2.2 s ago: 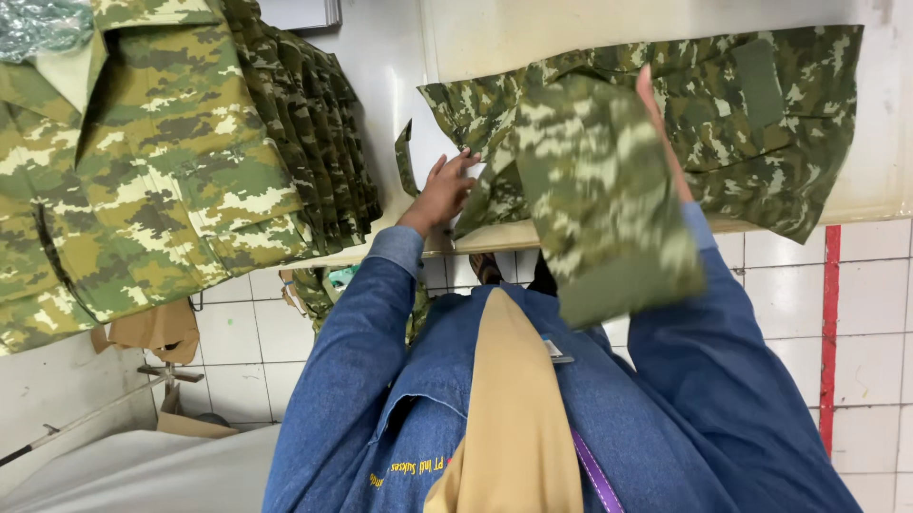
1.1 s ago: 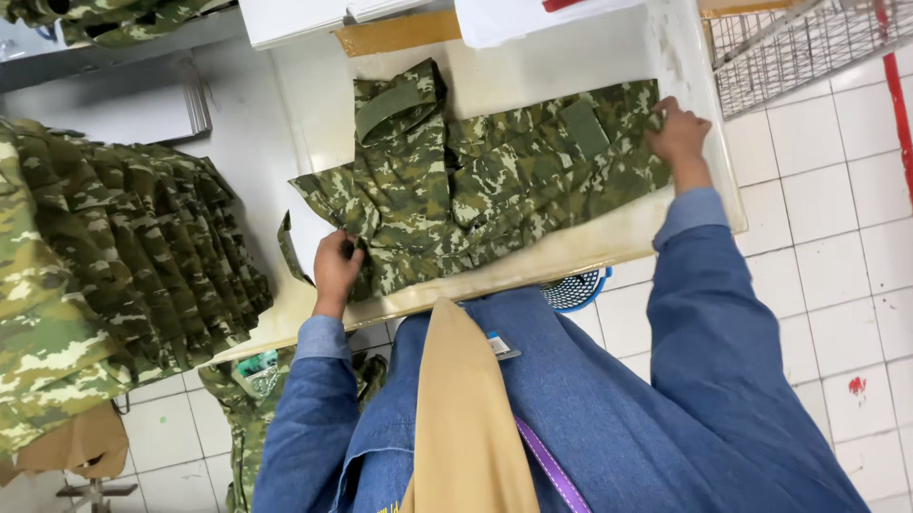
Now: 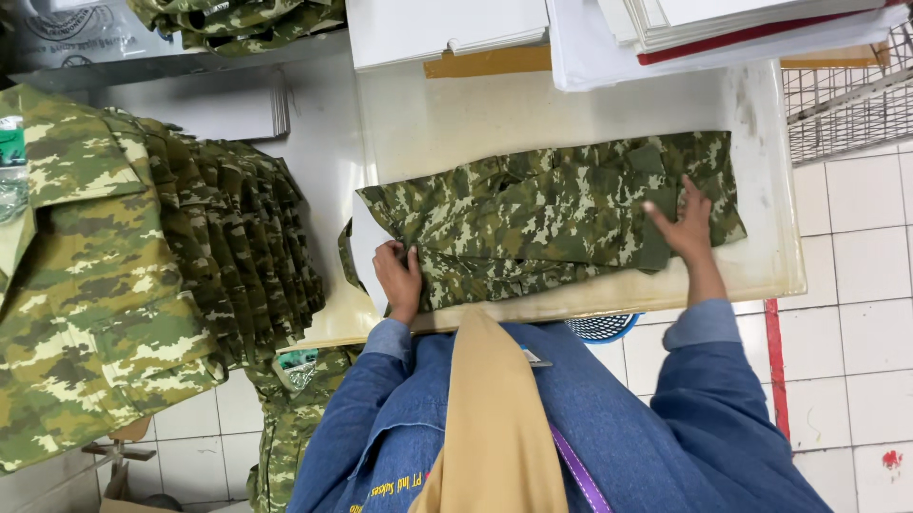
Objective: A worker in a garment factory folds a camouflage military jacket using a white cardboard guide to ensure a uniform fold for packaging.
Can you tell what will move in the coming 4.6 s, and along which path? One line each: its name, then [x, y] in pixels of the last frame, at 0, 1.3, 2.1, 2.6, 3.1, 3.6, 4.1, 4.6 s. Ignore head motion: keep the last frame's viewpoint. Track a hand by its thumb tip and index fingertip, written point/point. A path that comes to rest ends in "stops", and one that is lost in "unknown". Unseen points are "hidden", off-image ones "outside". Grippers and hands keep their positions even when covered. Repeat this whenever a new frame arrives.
camouflage jacket: [549, 221] [545, 218] [505, 223] [506, 217] [506, 214] [495, 232] [502, 219] [513, 236]
small clear plastic clip: hidden [465, 140] [401, 245] [403, 250] [402, 254] [396, 250] [396, 257] [407, 250]
left hand: [413, 256]/[399, 257] [415, 253]/[409, 258] [416, 253]/[384, 247] [421, 252]/[395, 249] [421, 256]/[396, 250] [419, 256]/[396, 248] [417, 257]/[396, 250] [397, 321]/[389, 326]
right hand: [660, 205]/[689, 183] [469, 157]/[460, 137] [406, 253]/[392, 247] [409, 258]/[398, 252] [408, 256]/[394, 254] [418, 245]/[404, 254] [408, 254]/[408, 257] [545, 212]/[531, 201]

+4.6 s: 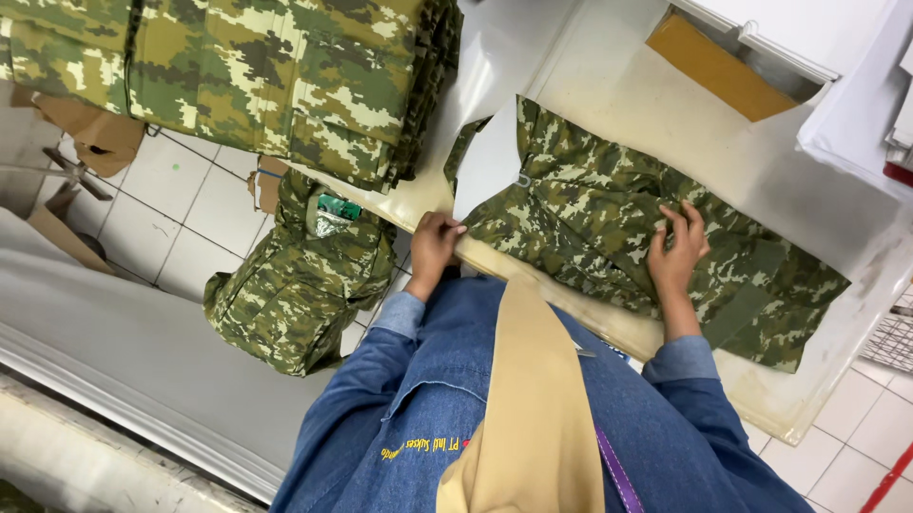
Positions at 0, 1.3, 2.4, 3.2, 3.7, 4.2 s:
camouflage jacket: [628, 235] [661, 246] [617, 224] [594, 145] [602, 192] [596, 192]
white cardboard folding guide: [488, 160] [509, 157] [561, 150] hidden hidden hidden
left hand: [468, 236]/[457, 234] [509, 228]/[538, 212] [553, 287]/[566, 268] [527, 205]/[509, 207] [580, 124]/[555, 86] [566, 113]/[558, 68]
right hand: [665, 235]/[663, 217] [708, 282]/[720, 277] [608, 137]/[596, 139] [628, 230]/[625, 253] [665, 148]/[669, 161] [627, 161]/[630, 168]

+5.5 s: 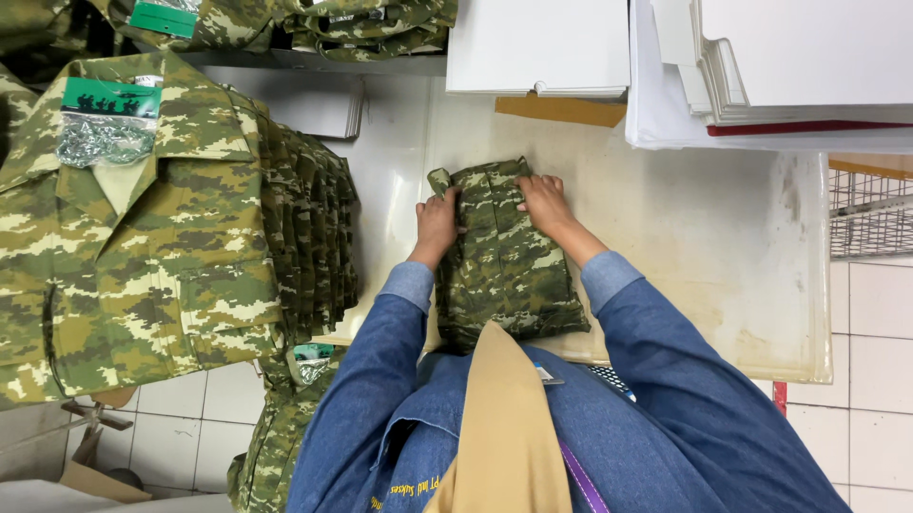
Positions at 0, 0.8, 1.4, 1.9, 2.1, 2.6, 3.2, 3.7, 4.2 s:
camouflage jacket: [506, 254] [539, 282] [532, 282] [524, 285] [523, 289] [531, 278] [531, 261] [529, 271] [522, 271]
white cardboard folding guide: hidden [475, 231] [460, 249] [457, 248] [457, 251] [466, 221] [474, 201] [468, 211] [469, 216]
left hand: [464, 235]/[458, 197] [500, 279]/[478, 271] [458, 312]/[458, 302] [438, 322]/[441, 321] [447, 313]/[450, 313] [495, 257]/[481, 233] [491, 235]/[478, 235] [488, 219]/[474, 221] [485, 216]/[477, 217]
right hand: [515, 214]/[514, 190] [491, 218]/[505, 202] [472, 202]/[487, 203] [478, 203]/[492, 206] [474, 207]/[487, 204] [482, 237]/[474, 216] [538, 54]/[556, 34] [483, 195]/[479, 195] [478, 207]/[472, 208]

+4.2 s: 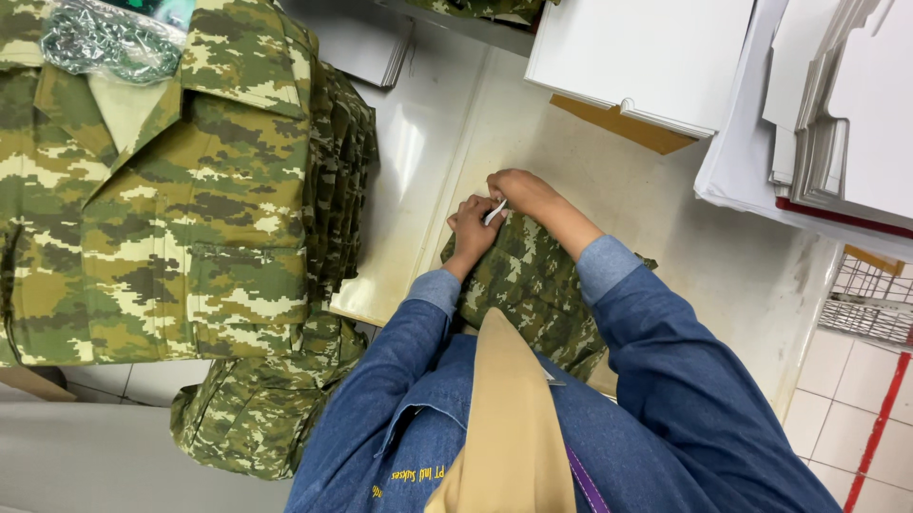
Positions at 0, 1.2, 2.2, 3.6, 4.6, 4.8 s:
camouflage jacket: [535, 285] [540, 280] [535, 283] [546, 268] [564, 261] [567, 258]
white cardboard folding guide: [495, 212] [506, 203] [488, 224] [497, 232] [500, 226] [505, 222]
left hand: [511, 217]/[502, 215] [504, 213]/[500, 220] [482, 251]/[476, 242] [480, 288]/[474, 284] [470, 291]/[467, 289] [471, 290]/[468, 288]
right hand: [508, 207]/[502, 206] [527, 212]/[523, 202] [592, 120]/[590, 114] [602, 142]/[600, 138] [465, 281]/[460, 280] [466, 281]/[464, 281]

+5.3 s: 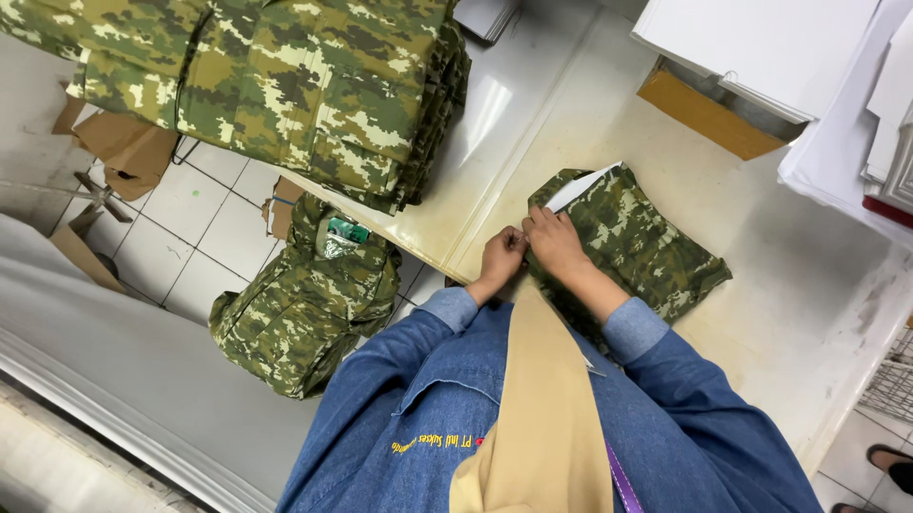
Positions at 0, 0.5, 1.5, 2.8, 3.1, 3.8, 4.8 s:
camouflage jacket: [625, 249] [591, 245] [607, 256] [335, 28] stops
white cardboard folding guide: [578, 188] [541, 179] hidden hidden hidden hidden hidden
camouflage jacket: [307, 306] [307, 306] [307, 306] [307, 306] [302, 277] [302, 283] [623, 285]
left hand: [529, 242]/[525, 245] [546, 260]/[548, 230] [557, 274]/[543, 249] [297, 281]/[301, 269] [344, 242]/[328, 230] [305, 296]/[296, 291] [575, 280]/[586, 251]
right hand: [530, 247]/[532, 238] [640, 288]/[660, 292] [658, 281]/[644, 281] unknown

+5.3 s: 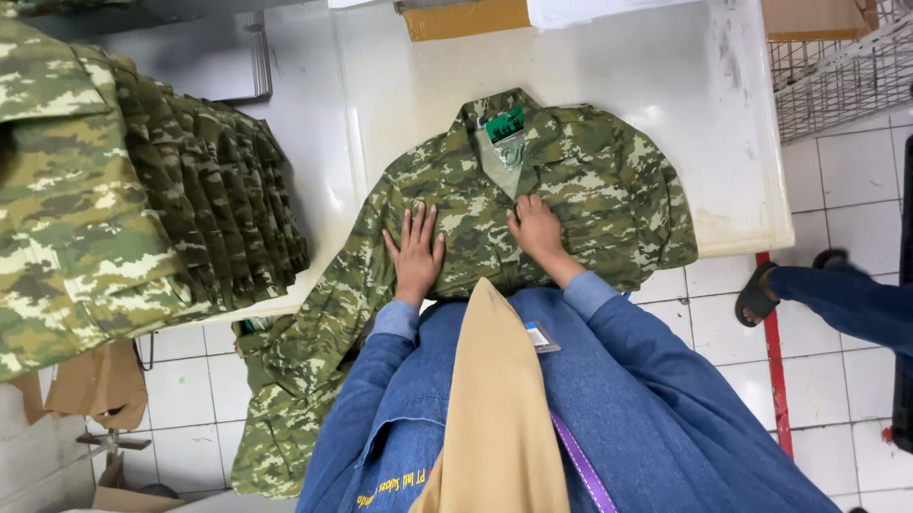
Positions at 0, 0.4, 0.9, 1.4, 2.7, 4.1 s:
camouflage jacket: [499, 214] [507, 210] [508, 206] [509, 214] [507, 208] [614, 176]
left hand: [442, 244]/[436, 215] [429, 231]/[419, 202] [423, 153]/[421, 140] [405, 191]/[405, 189] [455, 139]/[453, 117] outside
right hand: [509, 221]/[524, 212] [560, 202]/[560, 199] [553, 122]/[554, 114] [584, 135]/[586, 122] [574, 126]/[582, 124] [897, 464]/[852, 435]

